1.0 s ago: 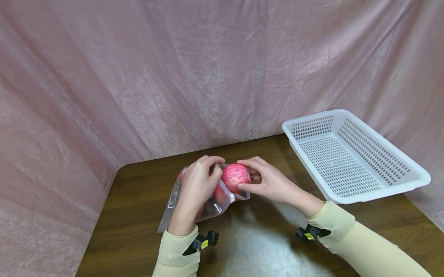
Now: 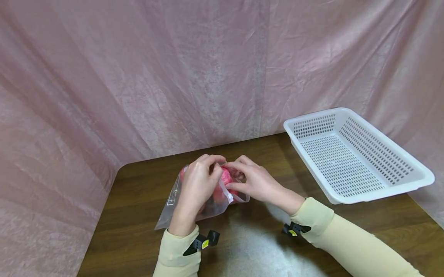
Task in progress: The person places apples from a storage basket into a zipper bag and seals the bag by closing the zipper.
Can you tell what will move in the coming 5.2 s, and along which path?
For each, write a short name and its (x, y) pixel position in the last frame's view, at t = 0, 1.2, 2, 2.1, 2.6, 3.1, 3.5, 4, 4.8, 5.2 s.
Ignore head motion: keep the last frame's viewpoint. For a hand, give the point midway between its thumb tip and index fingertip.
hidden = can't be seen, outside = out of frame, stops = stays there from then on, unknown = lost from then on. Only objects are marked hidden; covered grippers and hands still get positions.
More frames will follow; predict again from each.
clear zipper bag: (207, 200) (209, 195) (212, 193) (214, 193) (226, 185) (227, 182) (232, 179) (245, 172) (249, 169) (249, 164)
streaked red apple: (225, 179) (216, 191) (215, 191) (216, 191) (218, 181) (217, 179) (221, 178) (232, 171) (237, 166) (237, 161)
left hand: (219, 163) (217, 163) (217, 163) (216, 163) (212, 165) (212, 166) (219, 167) (230, 173) (222, 185) (217, 174)
right hand: (224, 176) (232, 168) (234, 169) (235, 168) (240, 162) (245, 155) (253, 150) (267, 144) (274, 140) (277, 139)

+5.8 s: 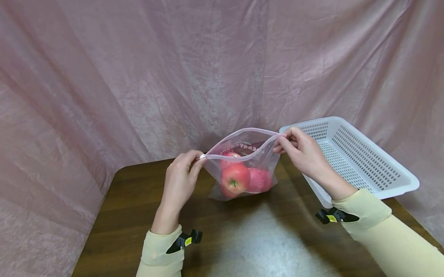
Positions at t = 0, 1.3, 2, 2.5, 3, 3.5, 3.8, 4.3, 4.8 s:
clear zipper bag: (243, 166) (238, 170) (236, 175) (237, 178) stops
streaked red apple: (231, 162) (226, 168) (224, 170) (227, 172) stops
left hand: (204, 160) (211, 154) (214, 160) (218, 164) (216, 164) (213, 162) (212, 161) (209, 160) (208, 159)
right hand: (275, 140) (251, 143) (223, 158) (221, 163) (222, 163) (225, 161) (226, 160) (229, 159) (233, 158)

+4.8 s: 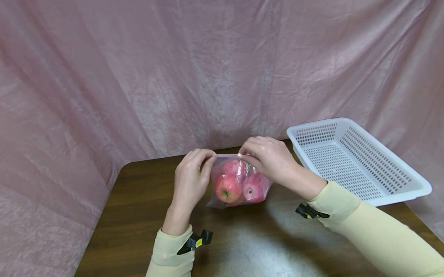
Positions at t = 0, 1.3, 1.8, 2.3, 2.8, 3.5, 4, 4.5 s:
left hand: (214, 157) (212, 157) (209, 155) (206, 155) stops
right hand: (238, 156) (246, 156) (243, 157) (237, 156) (238, 157) (245, 158) (252, 158) (257, 159)

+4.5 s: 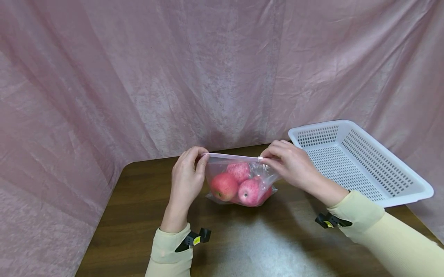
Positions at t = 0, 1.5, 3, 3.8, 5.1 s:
clear zipper bag: (241, 178) (242, 178) (244, 178) (245, 179) (253, 206)
streaked red apple: (238, 171) (238, 171) (238, 171) (240, 171) (242, 193)
left hand: (206, 155) (204, 155) (204, 155) (204, 157) (217, 209)
right hand: (259, 160) (273, 160) (287, 161) (290, 163) (285, 194)

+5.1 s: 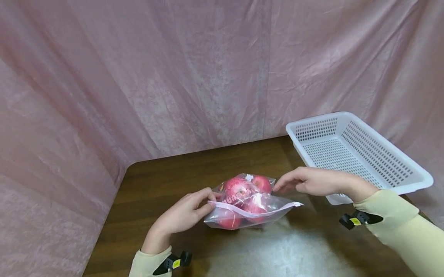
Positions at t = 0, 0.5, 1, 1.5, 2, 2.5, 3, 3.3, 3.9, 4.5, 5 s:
clear zipper bag: (248, 202) (248, 204) (245, 198) (242, 185) (244, 198) (246, 201) (250, 208) (252, 209) (250, 206) (247, 187) (249, 195)
streaked red apple: (237, 189) (239, 192) (239, 185) (234, 172) (238, 189) (241, 192) (242, 202) (243, 202) (242, 200) (243, 183) (247, 199)
left hand: (213, 205) (226, 201) (230, 186) (229, 173) (231, 188) (238, 192) (232, 194) (223, 189) (222, 187) (221, 168) (238, 199)
right hand: (280, 189) (257, 192) (250, 182) (237, 168) (243, 189) (246, 191) (246, 197) (258, 180) (263, 180) (250, 157) (248, 191)

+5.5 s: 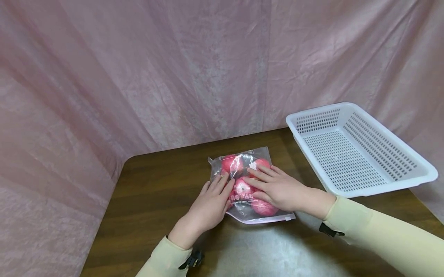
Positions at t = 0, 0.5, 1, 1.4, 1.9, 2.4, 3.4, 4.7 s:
clear zipper bag: (246, 187) (244, 188) (243, 186) (242, 185) (228, 177) (211, 174) (207, 175) (173, 173)
streaked red apple: (243, 189) (245, 187) (243, 185) (243, 184) (228, 176) (210, 173) hidden hidden
left hand: (232, 192) (233, 205) (242, 195) (246, 195) (231, 186) (212, 178) (222, 168) (184, 165)
right hand: (248, 187) (253, 194) (260, 191) (261, 192) (245, 182) (225, 178) (232, 176) (209, 177)

